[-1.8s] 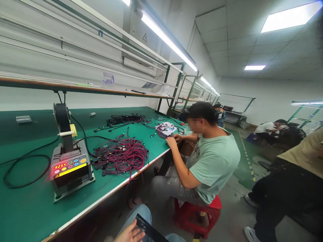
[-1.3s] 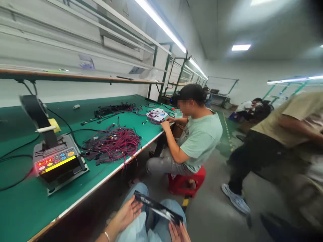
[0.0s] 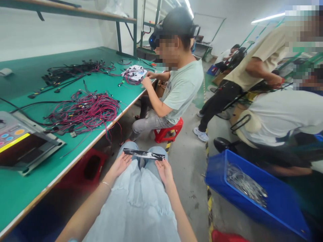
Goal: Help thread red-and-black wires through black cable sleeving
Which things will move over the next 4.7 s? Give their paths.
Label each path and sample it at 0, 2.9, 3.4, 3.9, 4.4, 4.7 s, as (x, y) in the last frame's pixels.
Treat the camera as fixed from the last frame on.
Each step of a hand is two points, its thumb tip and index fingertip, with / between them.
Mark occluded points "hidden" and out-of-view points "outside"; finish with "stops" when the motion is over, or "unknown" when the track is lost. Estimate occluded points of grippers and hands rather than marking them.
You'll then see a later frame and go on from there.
black sleeving strip: (144, 155) hidden (144, 155) (146, 156) (158, 129) (165, 120)

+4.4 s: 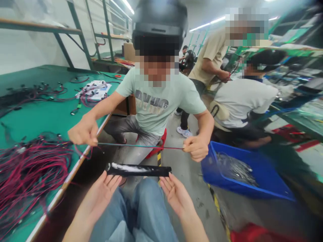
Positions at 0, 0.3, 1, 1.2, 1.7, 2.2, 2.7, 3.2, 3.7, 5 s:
black sleeving strip: (139, 170) (144, 152) (144, 154) (144, 155) (144, 156) (145, 155) (150, 154) (147, 152) (147, 153) (149, 150)
left hand: (108, 173)/(111, 170) (115, 157)/(118, 152) (105, 163)/(110, 151) (104, 164)/(109, 154) (104, 165)/(110, 154) (113, 163)/(117, 153) (116, 154)/(119, 148) (115, 153)/(118, 148) (112, 152)/(115, 145) (137, 149)/(138, 151)
right hand: (168, 174)/(169, 176) (171, 154)/(172, 156) (174, 152)/(175, 152) (174, 153)/(174, 154) (176, 154)/(176, 152) (175, 152)/(175, 152) (176, 158)/(178, 155) (174, 156)/(177, 153) (176, 159)/(178, 154) (171, 151)/(172, 152)

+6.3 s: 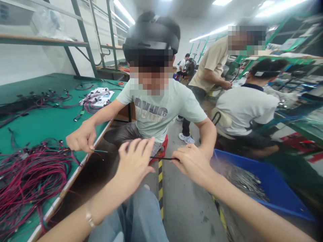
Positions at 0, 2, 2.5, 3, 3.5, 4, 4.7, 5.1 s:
black sleeving strip: (155, 158) hidden hidden (142, 152) (139, 170) (138, 160) (141, 155) (143, 155)
red, green and black wire bundle: (151, 157) hidden hidden (136, 151) (134, 170) (131, 159) (135, 154) (137, 154)

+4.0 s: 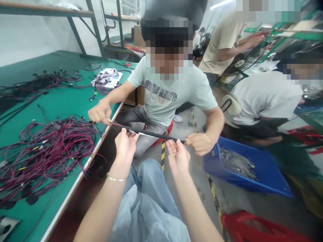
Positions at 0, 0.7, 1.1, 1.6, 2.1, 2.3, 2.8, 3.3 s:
black sleeving strip: (153, 134) (156, 131) (158, 131) (160, 130) (159, 130) (158, 130) (155, 128) (154, 119)
red, green and black wire bundle: (147, 133) (150, 130) (153, 130) (156, 129) (154, 129) (153, 129) (150, 127) (149, 119)
left hand: (125, 128)/(127, 129) (141, 130)/(142, 128) (149, 130)/(151, 131) (151, 129)/(149, 131) (144, 129)/(144, 132) (144, 130)/(144, 131) (135, 125)/(138, 125) (130, 112)/(126, 116)
right hand: (177, 139)/(178, 143) (180, 134)/(182, 138) (180, 136)/(182, 137) (181, 134)/(182, 137) (181, 139)/(181, 134) (184, 133)/(184, 137) (189, 134)/(186, 137) (188, 119)/(186, 122)

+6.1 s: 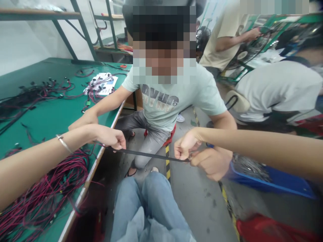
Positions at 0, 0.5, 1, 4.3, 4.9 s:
black sleeving strip: (148, 155) (149, 153) (146, 151) (110, 142) (126, 149)
red, green and black wire bundle: (143, 154) (144, 152) (141, 150) (110, 142) (120, 147)
left hand: (118, 149)/(122, 151) (119, 144)/(123, 145) (115, 145)/(119, 144) unknown

